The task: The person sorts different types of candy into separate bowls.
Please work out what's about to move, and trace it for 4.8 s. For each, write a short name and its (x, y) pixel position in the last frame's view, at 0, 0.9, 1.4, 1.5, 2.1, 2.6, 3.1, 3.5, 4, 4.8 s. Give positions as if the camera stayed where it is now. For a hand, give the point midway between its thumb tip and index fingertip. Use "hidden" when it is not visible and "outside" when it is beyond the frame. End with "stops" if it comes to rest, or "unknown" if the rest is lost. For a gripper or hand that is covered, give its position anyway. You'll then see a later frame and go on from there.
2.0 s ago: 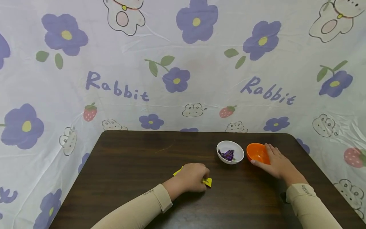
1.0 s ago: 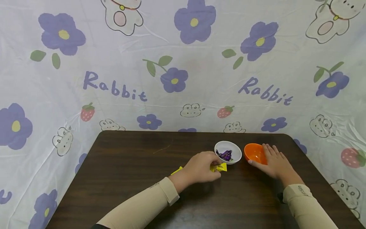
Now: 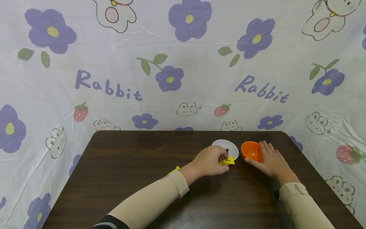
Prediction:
yellow wrapped candy: (228, 162) (233, 165) (227, 185) (227, 185) (223, 187) (225, 188) (230, 182) (234, 172) (238, 162) (243, 148)
left hand: (226, 159) (231, 157) (227, 172) (225, 175) (219, 181) (221, 182) (227, 178) (231, 168) (235, 159) (241, 146)

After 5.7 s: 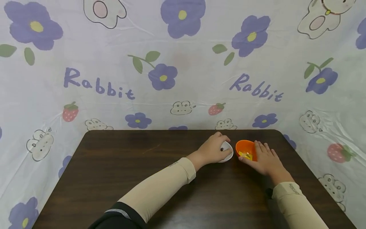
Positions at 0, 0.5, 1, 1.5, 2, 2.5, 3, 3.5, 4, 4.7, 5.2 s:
yellow wrapped candy: (169, 172) (169, 172) (169, 172) (172, 172) (172, 173) (173, 172) (177, 172) (189, 167) (202, 164) (219, 160) (228, 160)
left hand: (229, 143) (213, 150) (185, 161) (179, 166) (175, 169) (175, 169) (180, 169) (191, 163) (204, 160) (219, 157) (227, 156)

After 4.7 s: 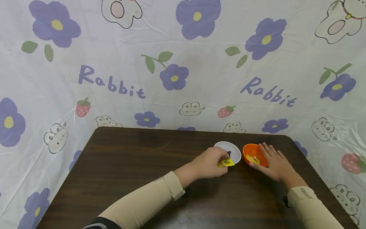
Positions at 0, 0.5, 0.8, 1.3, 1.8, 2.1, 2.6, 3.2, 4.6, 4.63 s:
yellow wrapped candy: (227, 163) (236, 163) (242, 159) (249, 155) (254, 155) stops
left hand: (227, 159) (235, 160) (241, 157) (247, 152) (246, 151) (236, 150) (206, 153) (181, 167) (163, 186) (164, 186)

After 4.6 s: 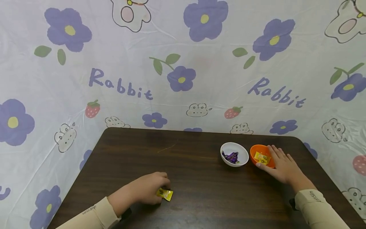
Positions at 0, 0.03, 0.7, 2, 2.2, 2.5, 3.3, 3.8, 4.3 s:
yellow wrapped candy: (165, 194) (165, 193) (176, 196) (209, 197) (214, 198) (222, 199) (236, 189) (244, 178) (243, 168)
left hand: (171, 186) (171, 186) (181, 189) (211, 190) (215, 191) (222, 192) (235, 183) (242, 174) (242, 165)

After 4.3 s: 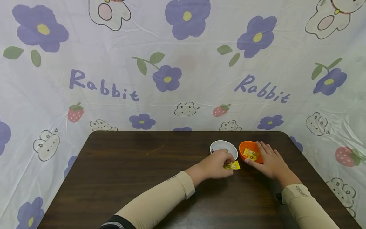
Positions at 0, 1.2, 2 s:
yellow wrapped candy: (233, 165) (245, 152) (247, 154)
left hand: (231, 163) (240, 149) (230, 144)

